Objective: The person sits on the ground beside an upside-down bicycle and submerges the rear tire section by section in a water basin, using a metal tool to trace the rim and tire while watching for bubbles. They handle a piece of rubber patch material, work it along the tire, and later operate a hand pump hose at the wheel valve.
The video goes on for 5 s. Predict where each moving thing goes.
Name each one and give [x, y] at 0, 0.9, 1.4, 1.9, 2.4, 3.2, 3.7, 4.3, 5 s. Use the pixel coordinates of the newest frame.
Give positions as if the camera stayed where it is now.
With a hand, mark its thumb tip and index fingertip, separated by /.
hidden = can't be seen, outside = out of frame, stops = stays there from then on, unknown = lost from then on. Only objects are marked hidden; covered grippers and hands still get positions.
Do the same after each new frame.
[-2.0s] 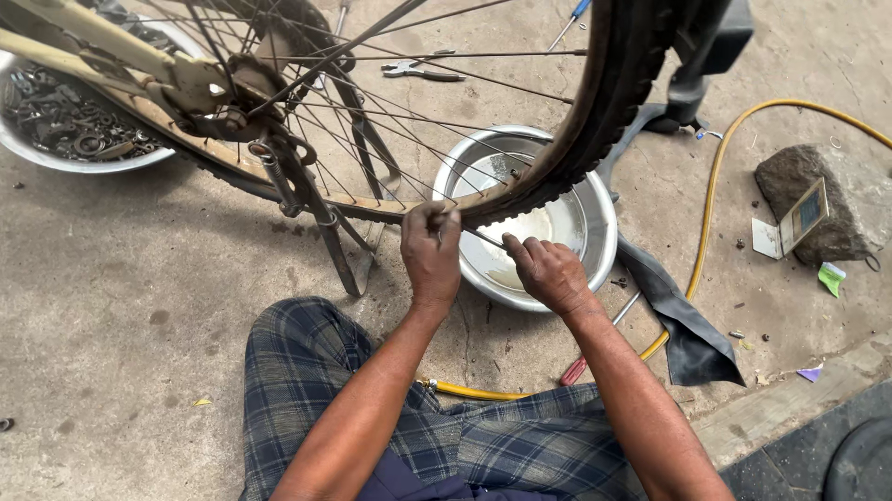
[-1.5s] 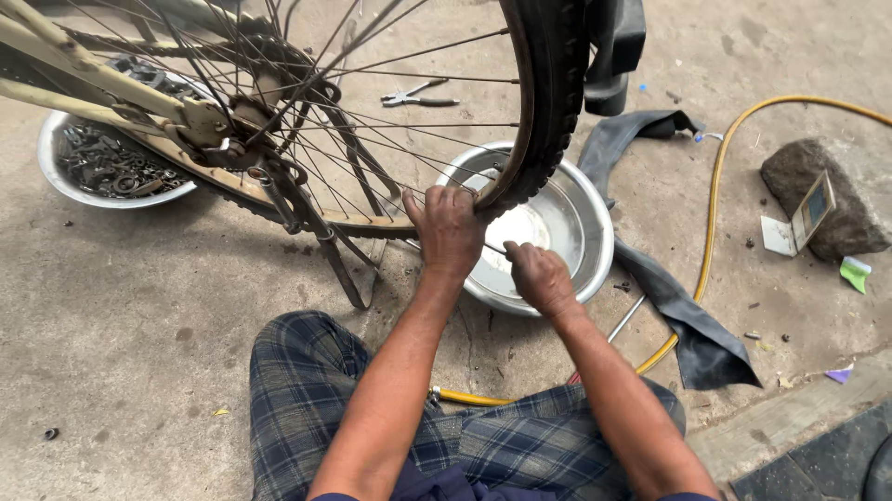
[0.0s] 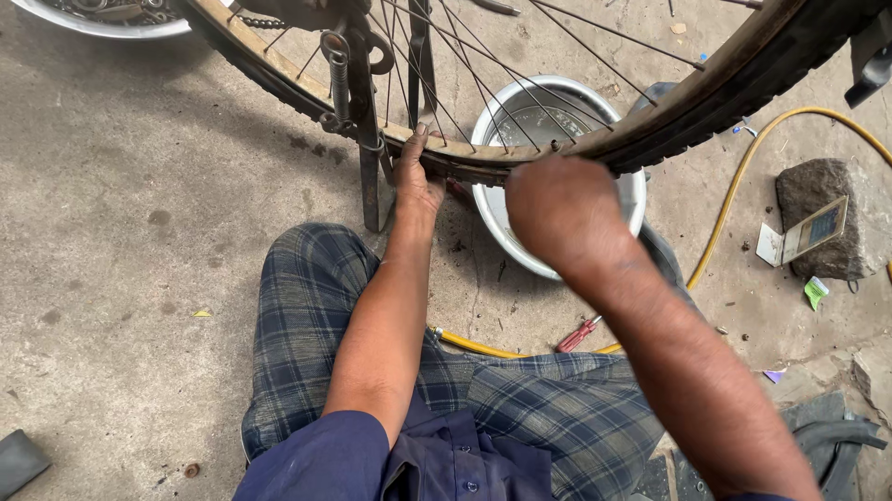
flat screwdriver with dark brown handle: hidden [549, 210] [537, 220] [542, 221] [505, 175] [465, 199] [560, 179] [538, 229] hidden
bicycle rear wheel with black tire: [467, 42] [464, 18] [471, 20] [470, 17] [476, 18] [471, 31] [455, 13] [450, 10] [455, 21]
left hand: [424, 121]/[429, 126] [444, 128]/[449, 130] [438, 136]/[448, 130] [445, 137]/[453, 132] [413, 121]/[428, 122] [412, 126]/[428, 122] [448, 138]/[461, 130] [422, 122]/[460, 126] [396, 116]/[420, 116]
right hand: [526, 199]/[534, 202] [529, 233]/[535, 231] [513, 241]/[512, 228] [520, 249]/[517, 239] [533, 196]/[530, 179] [456, 252]/[473, 209] [571, 175]/[566, 163] [536, 248]/[539, 240] [513, 154]/[513, 164]

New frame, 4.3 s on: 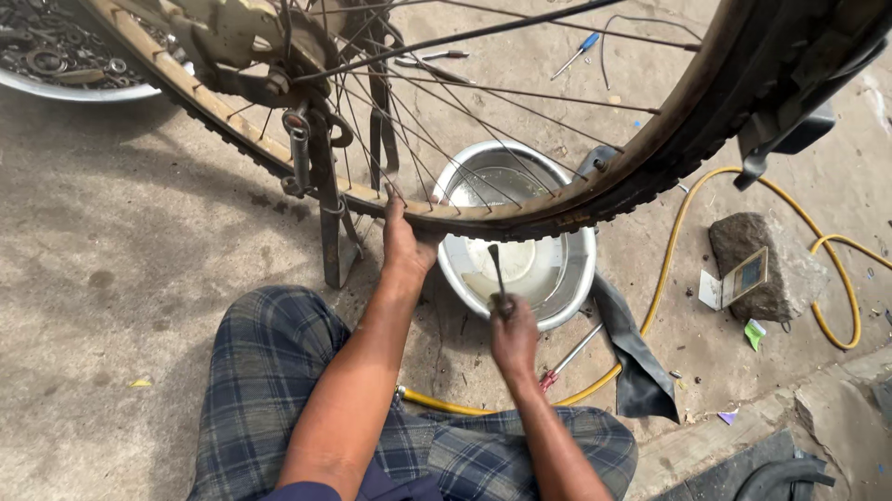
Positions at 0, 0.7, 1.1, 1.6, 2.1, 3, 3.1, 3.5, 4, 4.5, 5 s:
flat screwdriver with dark brown handle: [499, 283] hidden hidden [422, 244] [505, 264] [560, 253] [530, 276] [484, 305] [466, 290] [449, 276] [433, 262]
bicycle rear wheel with black tire: [411, 84] [416, 94] [416, 105] [414, 109] [406, 102] [370, 39] [369, 46] [382, 80] [376, 96] [368, 96] [363, 98]
left hand: [386, 182]/[422, 185] [360, 177]/[384, 177] [364, 178]/[390, 172] [368, 186]/[387, 181] [413, 201]/[443, 200] [428, 198]/[458, 225] [436, 198]/[458, 230] [407, 185]/[427, 203] [375, 184]/[382, 186] [378, 199]/[392, 194] [388, 198]/[414, 203]
right hand: [497, 301]/[500, 292] [472, 217]/[472, 224] [403, 221]/[411, 216] [377, 299]/[402, 262] [528, 292]/[521, 263] [550, 276]/[561, 280] [500, 292]/[506, 289] [506, 335]/[507, 326] [457, 210]/[453, 211] [382, 220]/[384, 223] [440, 319]/[443, 274]

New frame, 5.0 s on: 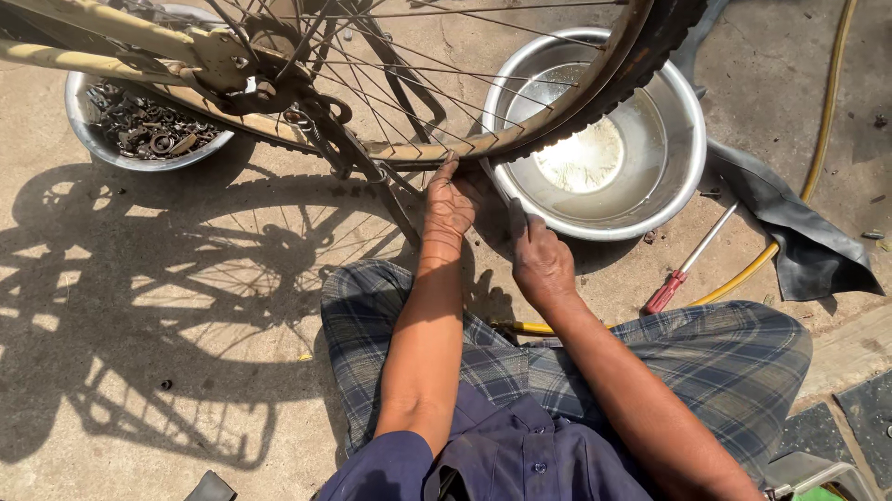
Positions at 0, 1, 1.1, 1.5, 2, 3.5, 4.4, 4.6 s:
flat screwdriver with dark brown handle: [502, 192] [575, 260] [569, 277] [571, 306] stops
bicycle rear wheel with black tire: [383, 56] [428, 16] [440, 31] [429, 8] outside [427, 85] [456, 83] [456, 83]
small metal valve fitting: hidden hidden hidden hidden hidden hidden [589, 227] [566, 231]
left hand: [442, 144]/[469, 139] [524, 127]/[514, 130] [529, 127]/[512, 108] [561, 107]/[549, 79] [538, 113]/[534, 117] [438, 137]/[419, 127] [589, 232]/[584, 224] [570, 217]/[561, 216]
right hand: [530, 245]/[518, 201] [600, 272]/[589, 255] [592, 282]/[580, 268] [567, 252]/[571, 224] [537, 107]/[536, 81] [543, 249]/[545, 255] [599, 223]/[597, 223] [574, 229]/[564, 226]

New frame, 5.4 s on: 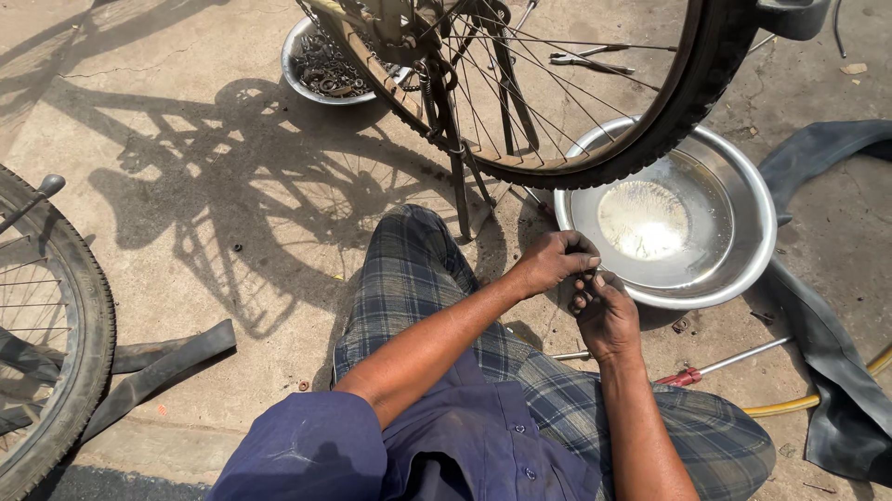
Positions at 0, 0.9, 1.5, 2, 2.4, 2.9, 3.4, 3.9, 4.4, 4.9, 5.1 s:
yellow air hose: [794, 405] [794, 405] [794, 405] [794, 405] [794, 405] [794, 405] [794, 405] [794, 405] [794, 405] [823, 411] [800, 392]
small metal valve fitting: [595, 273] [576, 152] [556, 150] [587, 135] [597, 134] [597, 139] [609, 135] hidden hidden hidden [590, 144]
left hand: [596, 259]/[595, 258] [560, 138]/[567, 143] [555, 126]/[555, 128] [582, 120]/[582, 122] [596, 125]/[585, 135] [594, 134]/[578, 146] [609, 132]/[606, 133] [589, 138]/[602, 127] [588, 139]/[574, 140] [590, 143]/[589, 141] [578, 156]/[572, 141]
right hand: [600, 278]/[595, 270] [583, 276]/[572, 278] [581, 281]/[572, 282] [582, 276]/[571, 278] [581, 274]/[572, 276] [585, 276]/[574, 276] [588, 275]/[579, 275] [584, 277]/[574, 280] [731, 321]/[731, 318] [731, 425]/[739, 409] [751, 398]/[774, 385]

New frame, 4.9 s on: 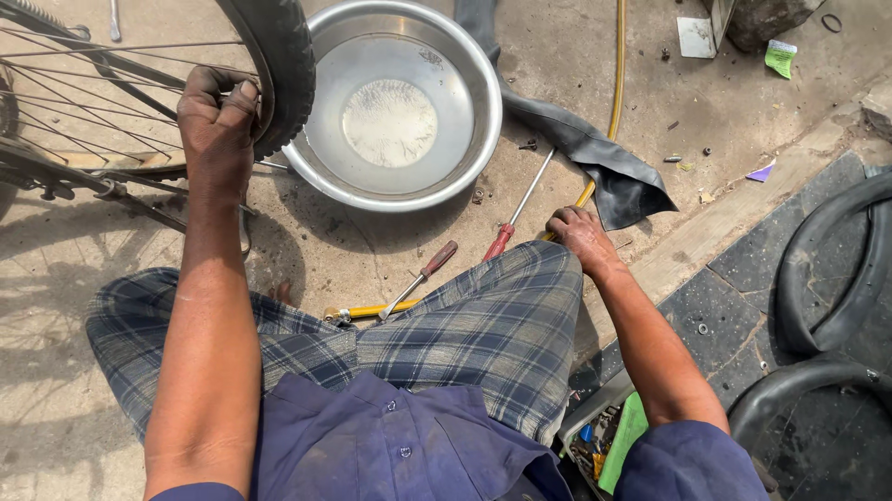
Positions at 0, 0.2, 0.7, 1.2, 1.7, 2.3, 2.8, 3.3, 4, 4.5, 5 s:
yellow air hose: [588, 192] [569, 189] [573, 166] [521, 246] [458, 268] [511, 224] [520, 210] [523, 207] [533, 195] stops
left hand: [248, 84]/[247, 82] [246, 107]/[227, 92] [314, 236]/[317, 245] [184, 165]/[215, 149] outside [255, 109]/[222, 70] [261, 98]/[235, 70] [254, 106]/[186, 78] [249, 104]/[207, 93] [248, 96]/[178, 87] [242, 75]/[206, 74]
right hand: [549, 241]/[548, 225] [548, 214]/[556, 192] [607, 162]/[632, 155] [553, 243]/[562, 227] [388, 279]/[391, 278] [335, 92]/[325, 74] [320, 119]/[322, 77] [316, 123]/[311, 84] [311, 121]/[298, 80] [313, 115]/[301, 75] [326, 100]/[311, 53]

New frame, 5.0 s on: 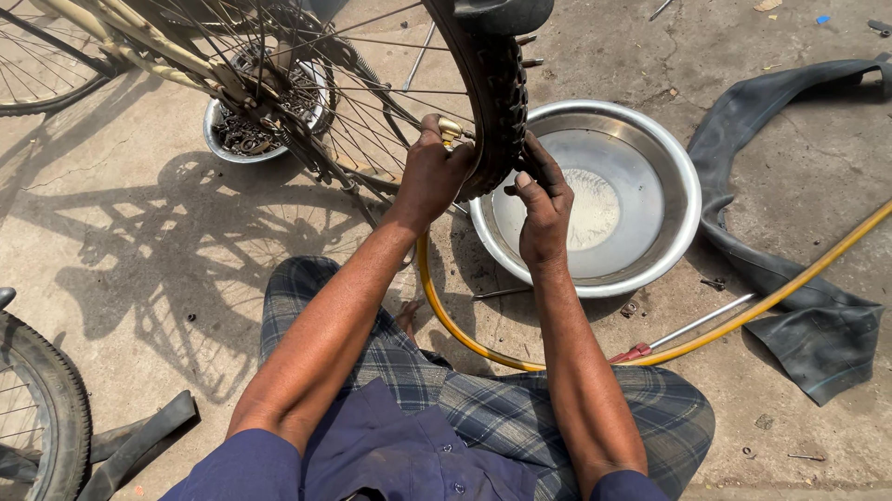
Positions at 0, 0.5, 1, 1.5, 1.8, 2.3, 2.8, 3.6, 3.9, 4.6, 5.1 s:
bicycle rear wheel with black tire: [348, 77] [348, 77] [348, 77] [348, 77] [348, 77] [348, 77] [348, 77] [348, 77] [348, 77] [336, 67] [337, 54]
yellow air hose: [690, 345] [690, 345] [699, 342] [695, 342] [695, 343] [691, 343] [691, 344] [680, 352] [705, 358] [715, 351] [715, 351]
left hand: [470, 143]/[447, 136] [468, 137]/[449, 127] [470, 139]/[447, 128] [470, 155]/[440, 117] [468, 156]/[441, 122] [468, 152]/[442, 121] [465, 153]/[439, 117] [388, 156]/[364, 117] [375, 172]/[330, 146] [509, 146]/[505, 127] [490, 91]/[492, 57]
right hand: [524, 180]/[530, 140] [488, 186]/[490, 161] [492, 185]/[493, 166] [496, 188]/[493, 168] [495, 187]/[492, 168] [494, 184]/[489, 171] [496, 186]/[490, 173] [476, 226]/[475, 220] [427, 319]/[427, 308] [502, 312]/[512, 294] [494, 306]/[503, 290]

